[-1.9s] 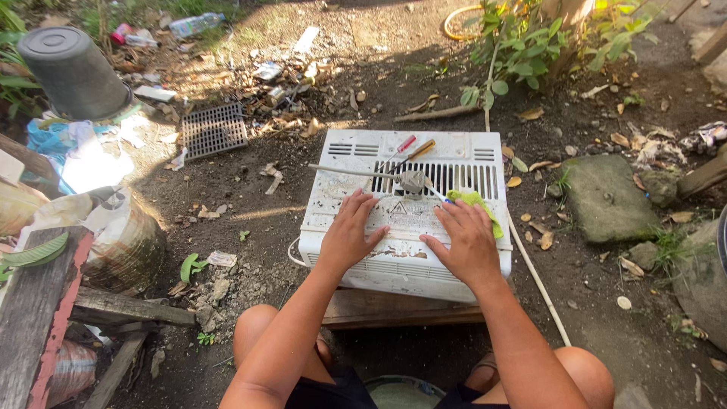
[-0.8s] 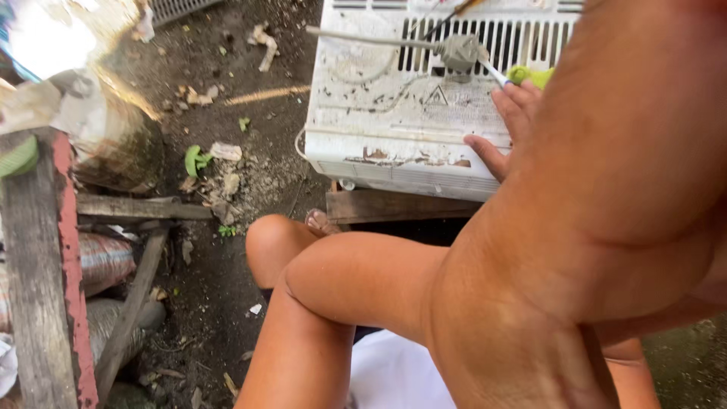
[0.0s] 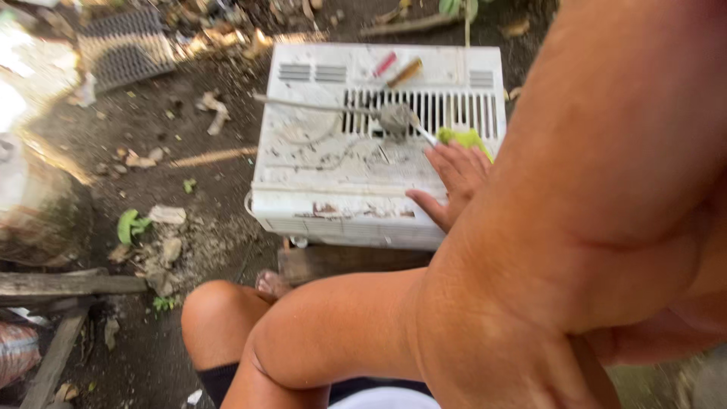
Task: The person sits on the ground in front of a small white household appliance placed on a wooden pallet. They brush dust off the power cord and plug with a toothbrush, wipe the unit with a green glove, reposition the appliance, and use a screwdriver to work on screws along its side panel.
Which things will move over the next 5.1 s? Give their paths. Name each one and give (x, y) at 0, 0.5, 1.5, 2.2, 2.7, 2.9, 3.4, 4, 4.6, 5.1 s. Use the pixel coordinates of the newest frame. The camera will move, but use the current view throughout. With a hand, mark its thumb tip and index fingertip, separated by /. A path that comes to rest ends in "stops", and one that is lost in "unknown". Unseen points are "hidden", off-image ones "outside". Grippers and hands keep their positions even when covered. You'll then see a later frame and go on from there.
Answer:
grey power plug with cord: (395, 119) (395, 119) (395, 119) outside outside outside (87, 49) (259, 118) (290, 181) (257, 150)
lime green glove: (463, 140) (463, 140) (463, 140) (445, 149) (500, 124) (506, 126) (242, 118) (148, 183) (208, 157) (197, 212)
right hand: (413, 196)/(432, 150) (432, 184)/(439, 144) (405, 187)/(423, 146) (434, 171)/(440, 151) (510, 141)/(516, 124) (527, 140)/(518, 127) (256, 147)/(282, 128) (144, 174)/(165, 127) (236, 156)/(217, 137) (254, 187)/(242, 169)

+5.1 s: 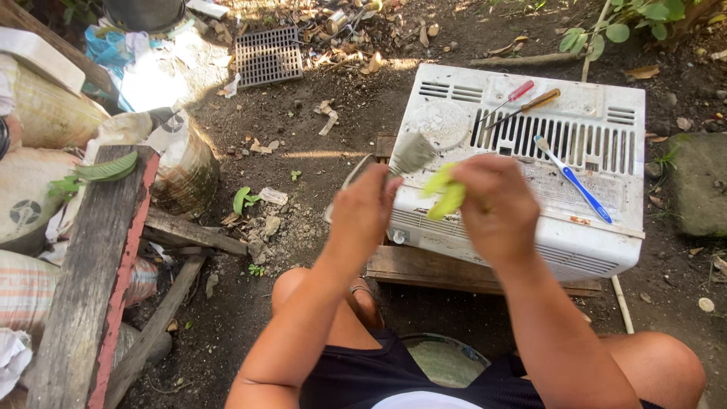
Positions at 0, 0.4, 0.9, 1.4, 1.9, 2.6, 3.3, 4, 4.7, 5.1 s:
grey power plug with cord: (412, 155) (456, 155) (460, 191) (453, 150) (474, 158) (471, 152) (448, 147) (431, 155) (440, 165) (452, 168)
lime green glove: (446, 190) (431, 182) (554, 157) (670, 145) (641, 140) stops
blue and white toothbrush: (571, 178) (571, 178) (571, 178) (571, 178) (589, 170) (493, 179) (472, 186) (483, 186) (540, 151) (552, 164)
left hand: (399, 180)/(392, 177) (425, 185)/(419, 182) (435, 201)/(425, 184) (437, 168)/(449, 181) (470, 185)/(475, 191) (463, 179)/(463, 179) (431, 175)/(442, 186) (406, 176)/(416, 196) (417, 187)/(428, 203) (434, 189)/(422, 183)
right hand: (454, 182)/(457, 165) (454, 175)/(451, 166) (571, 144)/(569, 137) (678, 143)/(692, 129) (595, 179)/(604, 177) (503, 196)/(511, 165) (480, 199)/(479, 172) (493, 188)/(491, 166) (538, 162)/(535, 151) (552, 174)/(548, 156)

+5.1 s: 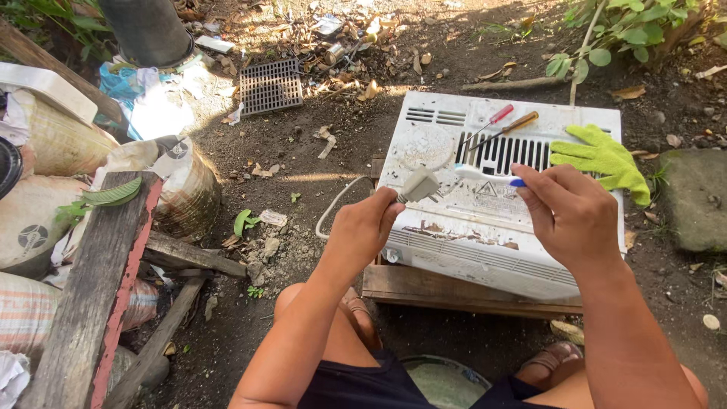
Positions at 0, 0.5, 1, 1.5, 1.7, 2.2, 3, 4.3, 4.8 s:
grey power plug with cord: (420, 186) (433, 191) (441, 193) (414, 194) (399, 200) (409, 211) (418, 174) (390, 170) (383, 171)
blue and white toothbrush: (515, 182) (490, 193) (484, 211) (446, 218) (443, 223) (460, 219) (458, 195) (461, 180) (465, 170)
left hand: (405, 206)/(395, 201) (411, 208)/(398, 207) (416, 210)/(404, 210) (411, 213)/(415, 193) (407, 217)/(399, 194) (415, 229)/(408, 199) (426, 188)/(419, 167) (377, 164)/(391, 156) (377, 170)/(371, 164)
right hand: (511, 191)/(506, 175) (503, 198)/(496, 183) (508, 208)/(500, 190) (457, 229)/(448, 208) (447, 230)/(440, 208) (459, 227)/(452, 205) (462, 207)/(460, 184) (454, 191)/(451, 175) (456, 187)/(454, 171)

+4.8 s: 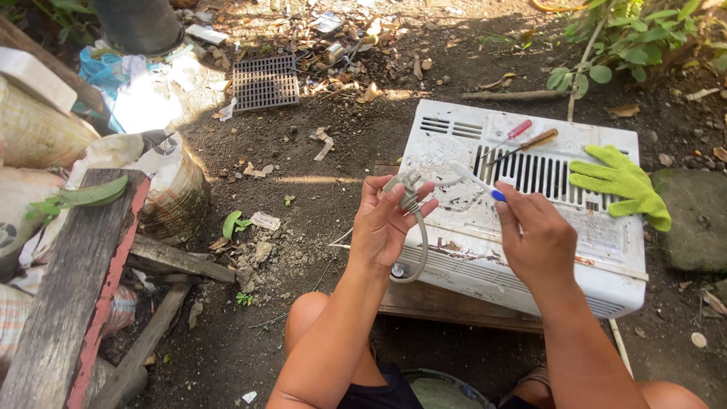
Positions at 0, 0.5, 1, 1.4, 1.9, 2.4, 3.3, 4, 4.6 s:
grey power plug with cord: (403, 190) (391, 190) (392, 175) (400, 186) (397, 180) (399, 177) (387, 187) (401, 202) (409, 216)
blue and white toothbrush: (495, 194) (443, 228) (489, 194) (468, 198) (498, 188) (433, 226) (445, 210) (431, 228) (463, 239)
left hand: (398, 188)/(390, 180) (395, 184)/(376, 180) (374, 173)/(381, 158) (377, 172)/(391, 167) (381, 184)/(386, 165) (386, 180)/(391, 155) (364, 177)/(391, 179) (378, 185)/(410, 197) (414, 245)/(418, 199)
right hand: (485, 212)/(483, 194) (463, 221)/(458, 205) (483, 203)/(480, 188) (466, 205)/(468, 192) (495, 197)/(497, 181) (443, 229)/(439, 207) (448, 221)/(443, 198) (448, 227)/(442, 209) (477, 230)/(472, 213)

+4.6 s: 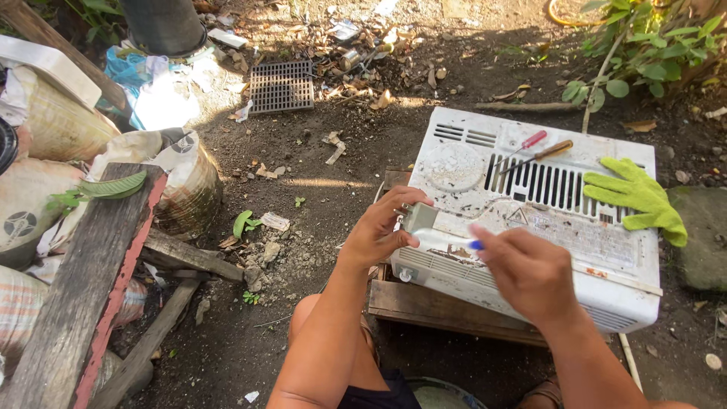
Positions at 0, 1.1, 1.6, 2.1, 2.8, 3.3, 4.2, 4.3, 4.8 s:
grey power plug with cord: (419, 219) (380, 187) (382, 187) (378, 188) (379, 190) (406, 195) (414, 196) (402, 191) (415, 190)
blue and white toothbrush: (474, 244) (459, 221) (428, 211) (422, 213) (442, 208) (438, 212) (439, 215) (439, 219) (457, 207)
left hand: (423, 248)/(429, 203) (360, 177)/(393, 179) (355, 176)/(389, 176) (354, 174)/(387, 173) (358, 175)/(391, 175) (376, 179)/(411, 179) (383, 177)/(419, 181) (376, 176)/(410, 178) (385, 179)/(409, 158)
right hand: (488, 236)/(484, 219) (461, 231)/(460, 208) (441, 216)/(432, 200) (444, 204)/(438, 189) (446, 218)/(437, 195) (448, 221)/(440, 200) (445, 224)/(440, 201) (449, 223)/(442, 201) (456, 223)/(454, 203)

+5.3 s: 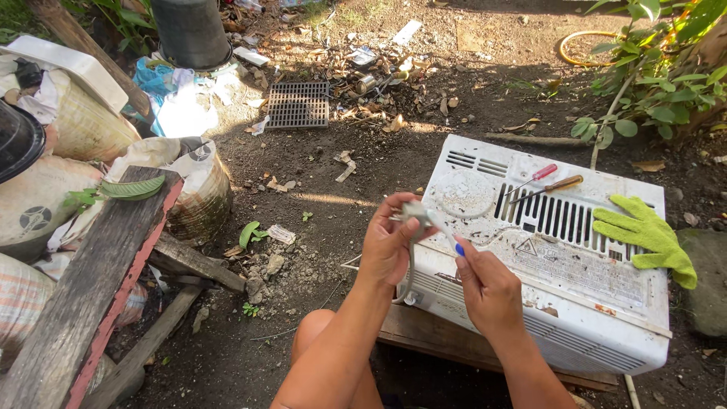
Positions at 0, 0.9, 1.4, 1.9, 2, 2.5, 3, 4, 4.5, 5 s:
grey power plug with cord: (416, 216) (245, 186) outside outside outside (11, 327) (8, 359) stops
blue and white toothbrush: (458, 248) (598, 284) (603, 280) (469, 274) (442, 273) (300, 268) (104, 356) (340, 250) (631, 301) (477, 288)
left hand: (417, 223)/(412, 198) (258, 198)/(237, 180) outside outside outside outside (110, 365)/(96, 375) (226, 312)/(194, 298) (444, 261)/(438, 245) (373, 258)/(372, 250)
right hand: (459, 255)/(458, 233) (593, 297)/(598, 289) (594, 298)/(599, 287) unknown

